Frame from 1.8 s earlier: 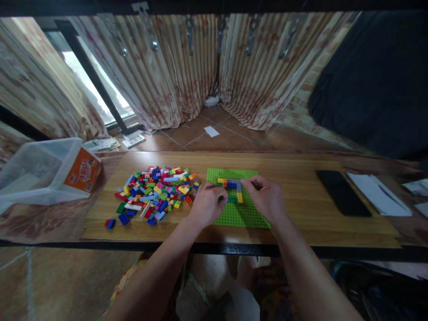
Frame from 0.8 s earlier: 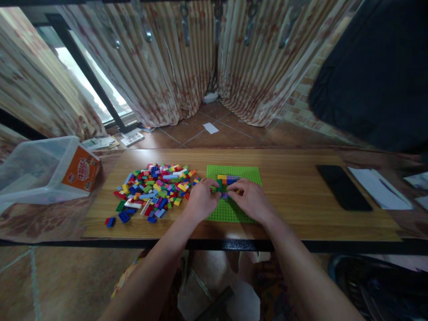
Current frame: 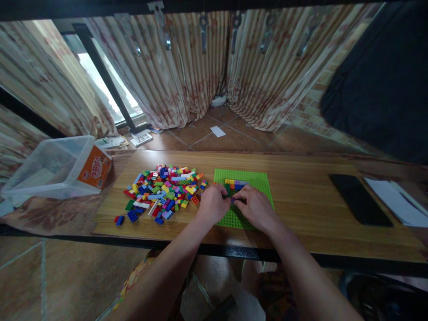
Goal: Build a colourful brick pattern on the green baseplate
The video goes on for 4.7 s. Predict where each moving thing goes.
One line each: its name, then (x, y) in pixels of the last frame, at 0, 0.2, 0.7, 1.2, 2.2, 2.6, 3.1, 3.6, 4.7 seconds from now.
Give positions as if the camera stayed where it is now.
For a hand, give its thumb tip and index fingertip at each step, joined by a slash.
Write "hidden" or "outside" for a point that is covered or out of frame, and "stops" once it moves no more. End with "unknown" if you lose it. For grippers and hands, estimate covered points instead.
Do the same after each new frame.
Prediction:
left hand: (226, 199)/(227, 197) (226, 199)/(227, 197) (226, 201)/(228, 198) (224, 197)/(228, 200) (249, 230)/(242, 209) (246, 226)/(241, 206) (248, 228)/(243, 213) (226, 199)/(225, 186) (245, 208)/(242, 192)
right hand: (235, 201)/(231, 201) (236, 201)/(231, 202) (235, 201)/(231, 203) (253, 190)/(249, 190) (245, 193)/(240, 195) (237, 199)/(231, 203) (243, 193)/(237, 197) (257, 186)/(253, 184) (251, 186)/(252, 184)

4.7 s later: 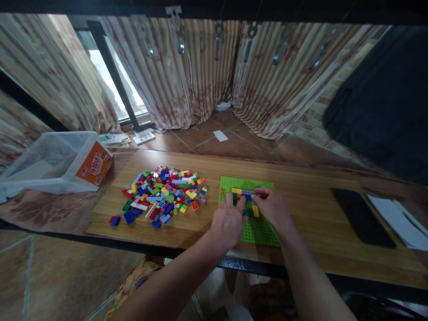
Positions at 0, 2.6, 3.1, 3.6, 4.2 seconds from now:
light blue brick: hidden hidden (166, 218) (182, 204) (205, 185)
left hand: (245, 217)/(244, 200) (231, 200)/(215, 216) (227, 199)/(212, 217) (197, 178)/(198, 183) (202, 184)/(205, 183)

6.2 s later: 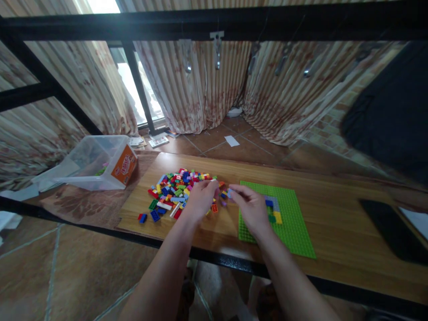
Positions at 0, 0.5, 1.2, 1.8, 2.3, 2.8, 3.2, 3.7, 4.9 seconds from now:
orange square brick: (215, 208) (215, 208) (215, 208) (214, 207) (275, 192) (269, 208) stops
light blue brick: (230, 193) (220, 203) (218, 205) hidden hidden (220, 203) stops
left hand: (217, 183)/(218, 195) (201, 184)/(197, 188) (195, 193)/(197, 190) (200, 184)/(204, 184) (238, 201)/(242, 204) (260, 211)/(263, 207) (263, 214)/(263, 209) (264, 214)/(265, 207) (264, 215)/(267, 210)
right hand: (229, 193)/(228, 188) (217, 204)/(215, 201) (222, 204)/(216, 202) (216, 210)/(210, 205) (276, 194)/(272, 192) (271, 207)/(267, 207) (275, 205)/(272, 203) (276, 204)/(274, 203) (279, 204)/(277, 207)

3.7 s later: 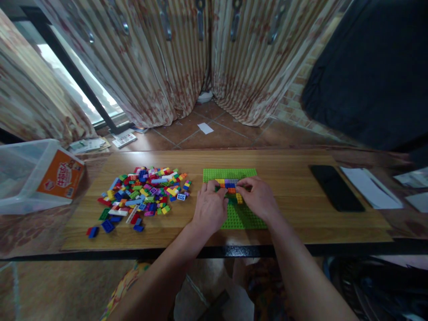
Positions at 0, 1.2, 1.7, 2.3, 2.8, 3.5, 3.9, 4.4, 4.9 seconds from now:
orange square brick: (232, 191) (231, 192) (231, 193) (232, 192) (218, 196) (186, 204) stops
left hand: (225, 200)/(227, 193) (226, 201)/(230, 195) (231, 196)/(229, 198) (229, 192)/(230, 197) (230, 193)/(229, 198) (162, 171)/(170, 170) (159, 194)/(169, 185) (168, 198)/(178, 192) (186, 191)/(193, 186)
right hand: (237, 187)/(236, 186) (240, 187)/(239, 190) (238, 187)/(238, 190) (238, 188)/(237, 191) (236, 188)/(236, 191) (227, 185)/(230, 180) (222, 187)/(226, 182) (220, 183)/(222, 179) (203, 189)/(201, 181)

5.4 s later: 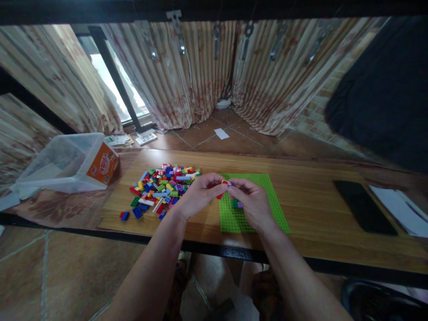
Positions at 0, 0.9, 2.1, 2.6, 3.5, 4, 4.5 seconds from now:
left hand: (231, 187)/(229, 190) (227, 186)/(225, 194) (235, 189)/(241, 184) (225, 185)/(229, 183) (179, 185)/(185, 178) (179, 184)/(186, 180) (187, 183)/(190, 187)
right hand: (228, 187)/(229, 183) (227, 189)/(228, 185) (235, 184)/(235, 186) (234, 186)/(236, 185) (208, 169)/(201, 172) (207, 175)/(202, 171) (205, 202)/(202, 196)

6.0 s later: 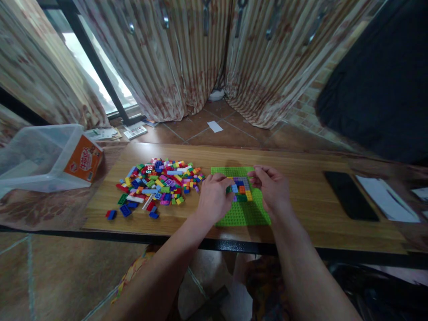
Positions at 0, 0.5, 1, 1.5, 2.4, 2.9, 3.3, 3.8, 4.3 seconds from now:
right hand: (256, 166)/(255, 169) (258, 167)/(257, 168) (257, 168)/(256, 168) (255, 169)/(254, 169) (255, 169)/(253, 170) (247, 180)/(247, 179) (242, 186)/(244, 184) stops

